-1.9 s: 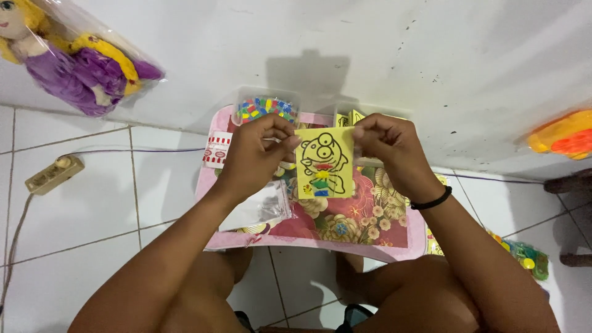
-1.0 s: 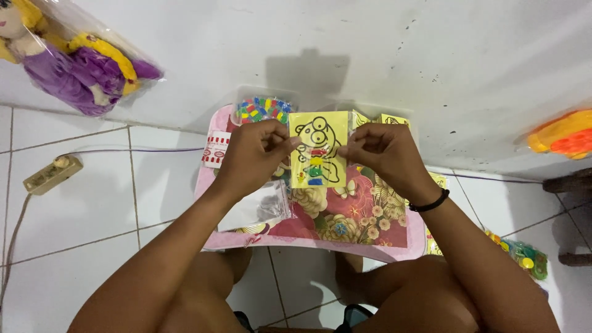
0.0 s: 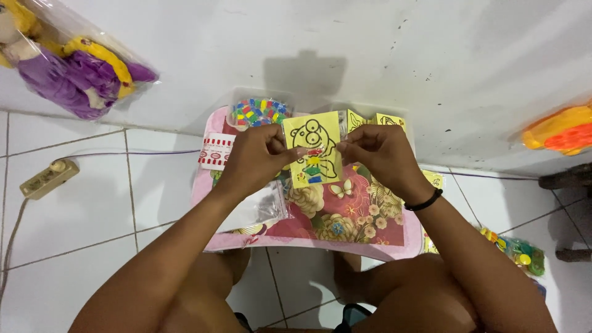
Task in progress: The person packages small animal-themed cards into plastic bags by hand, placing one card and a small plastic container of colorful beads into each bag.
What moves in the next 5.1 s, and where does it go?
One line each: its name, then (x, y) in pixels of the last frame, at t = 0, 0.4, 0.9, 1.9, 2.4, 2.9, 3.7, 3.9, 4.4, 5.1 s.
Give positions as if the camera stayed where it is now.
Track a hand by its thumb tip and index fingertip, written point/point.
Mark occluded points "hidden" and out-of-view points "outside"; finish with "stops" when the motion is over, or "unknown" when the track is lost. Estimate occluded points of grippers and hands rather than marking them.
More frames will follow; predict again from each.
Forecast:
bagged yellow cartoon card with colorful beads: (314, 150) (331, 139) (372, 131) (448, 233) (399, 285) (400, 280) (418, 287) (418, 287) hidden hidden
left hand: (298, 153)/(289, 154) (295, 153)/(293, 154) (323, 161)/(326, 159) (359, 197)/(377, 167) (365, 205)/(380, 183) (363, 206)/(372, 179) (359, 187)/(369, 166) (346, 172)/(363, 158) (293, 181)/(304, 176) (272, 191)/(283, 188)
right hand: (341, 148)/(341, 146) (352, 138)/(354, 136) (388, 127)/(389, 126) (454, 237)/(452, 236) (408, 289)/(411, 290) (397, 287)/(403, 277) (426, 259)/(441, 246) (448, 210)/(458, 197) (318, 207)/(319, 199) (289, 203)/(295, 201)

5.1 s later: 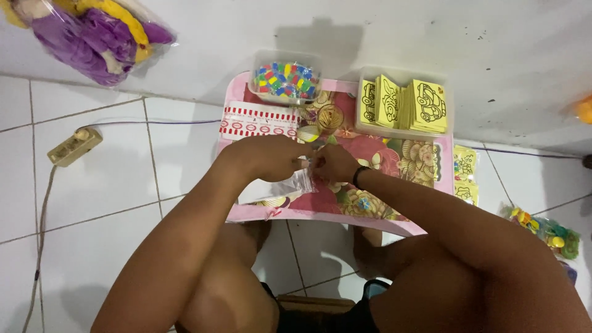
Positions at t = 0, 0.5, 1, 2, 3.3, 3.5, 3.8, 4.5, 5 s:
clear plastic bag: (280, 183) (277, 185) (276, 184) (276, 183) (286, 184) (284, 182) (305, 163) (306, 166) (300, 178)
right hand: (312, 174)/(318, 173) (301, 170)/(313, 170) (300, 167)/(301, 160) (310, 140)/(301, 145) (310, 165)/(298, 165) (318, 157)/(306, 152) (330, 134)/(329, 138) (332, 149)/(328, 143) (337, 170)/(311, 166)

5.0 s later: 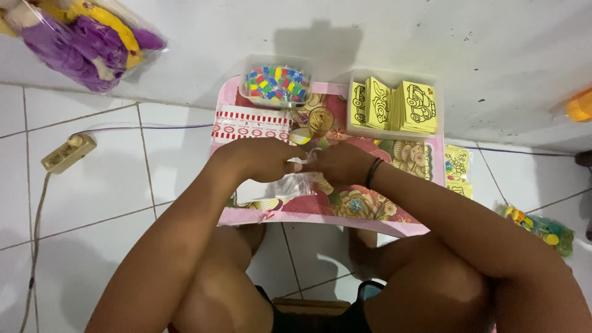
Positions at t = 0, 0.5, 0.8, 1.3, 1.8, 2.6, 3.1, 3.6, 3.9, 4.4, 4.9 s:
clear plastic bag: (294, 180) (292, 183) (297, 181) (320, 162) (335, 121) (341, 120) (340, 120) stops
left hand: (295, 164)/(301, 160) (293, 163)/(304, 156) (295, 164)/(303, 161) (297, 164)/(306, 156) (312, 147)/(322, 101) (319, 141)/(324, 136) (320, 140)/(321, 134) (313, 145)/(315, 142) (307, 139)/(309, 137) stops
right hand: (331, 172)/(306, 168) (328, 194)/(295, 176) (336, 203)/(310, 167) (359, 153)/(324, 127) (379, 127)/(367, 66) (368, 124)/(390, 88) (364, 122)/(361, 111) (359, 130)/(356, 105) (361, 131)/(355, 104) (357, 131)/(353, 109) (365, 114)/(361, 111)

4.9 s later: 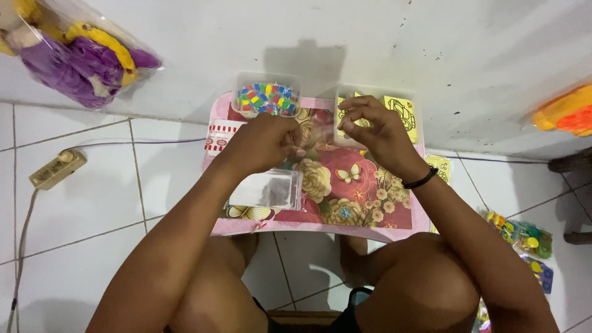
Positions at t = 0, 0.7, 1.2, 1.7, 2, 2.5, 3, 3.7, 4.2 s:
left hand: (293, 152)/(296, 149) (297, 146)/(288, 141) (290, 138)/(292, 136) (301, 143)/(308, 140) (306, 146)/(310, 143) (313, 143)/(318, 135) (311, 150)/(319, 132) (329, 158)/(335, 134) (297, 150)/(300, 131)
right hand: (344, 125)/(340, 122) (344, 126)/(347, 126) (341, 124)/(337, 114) (347, 133)/(336, 134) (353, 122)/(339, 129) (345, 127)/(326, 130) (347, 126)/(326, 132) (339, 128)/(324, 138) (355, 112)/(357, 111)

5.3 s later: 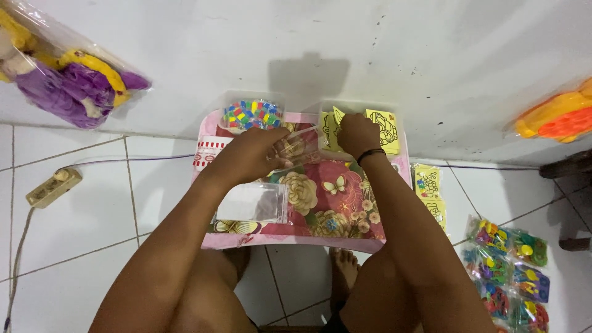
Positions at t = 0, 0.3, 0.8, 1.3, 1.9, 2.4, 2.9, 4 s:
clear plastic bag: (294, 146) (296, 147) (304, 142) (296, 153) (293, 149) (300, 158) (298, 157) (292, 162)
yellow fish picture card: (340, 122) (343, 108) (384, 88) (375, 115) (347, 131) (356, 135) (343, 123) (316, 138)
left hand: (281, 164)/(291, 140) (285, 165)/(292, 140) (301, 163)/(306, 143) (302, 170)/(300, 150) (297, 160)/(299, 148) (301, 154)/(314, 152) (298, 156)/(307, 151) (297, 163)/(302, 161)
right hand: (343, 133)/(350, 132) (358, 115)/(359, 113) (395, 85)/(390, 75) (384, 94)/(375, 78) (358, 106)/(347, 95) (361, 105)/(351, 96) (356, 108)/(347, 102) (335, 129)/(329, 122)

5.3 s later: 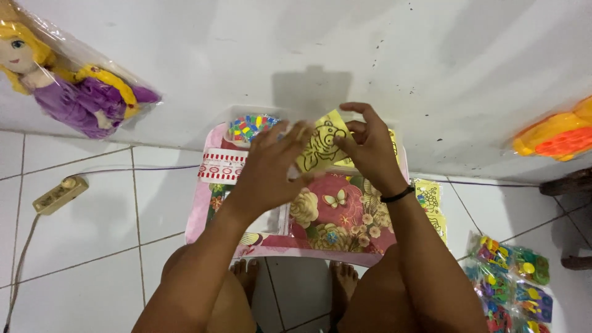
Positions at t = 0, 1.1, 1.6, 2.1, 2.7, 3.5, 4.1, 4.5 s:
clear plastic bag: (314, 150) (302, 163) (292, 170) (294, 172) (290, 173) (304, 158) (303, 154) (300, 162)
yellow fish picture card: (321, 142) (302, 164) (292, 174) (291, 182) (286, 180) (300, 165) (298, 162) (296, 169)
left hand: (322, 176)/(315, 128) (304, 158)/(303, 159) (295, 152)/(292, 152) (298, 162)/(296, 156) (295, 158)/(290, 152) (292, 172)/(297, 155) (289, 176)/(296, 156) (290, 179)/(296, 159)
right hand: (337, 141)/(342, 106) (323, 139)/(317, 134) (309, 152)/(307, 147) (317, 139)/(324, 141) (312, 152)/(313, 150) (317, 157)/(326, 153) (314, 154)/(321, 154) (317, 158)/(320, 156)

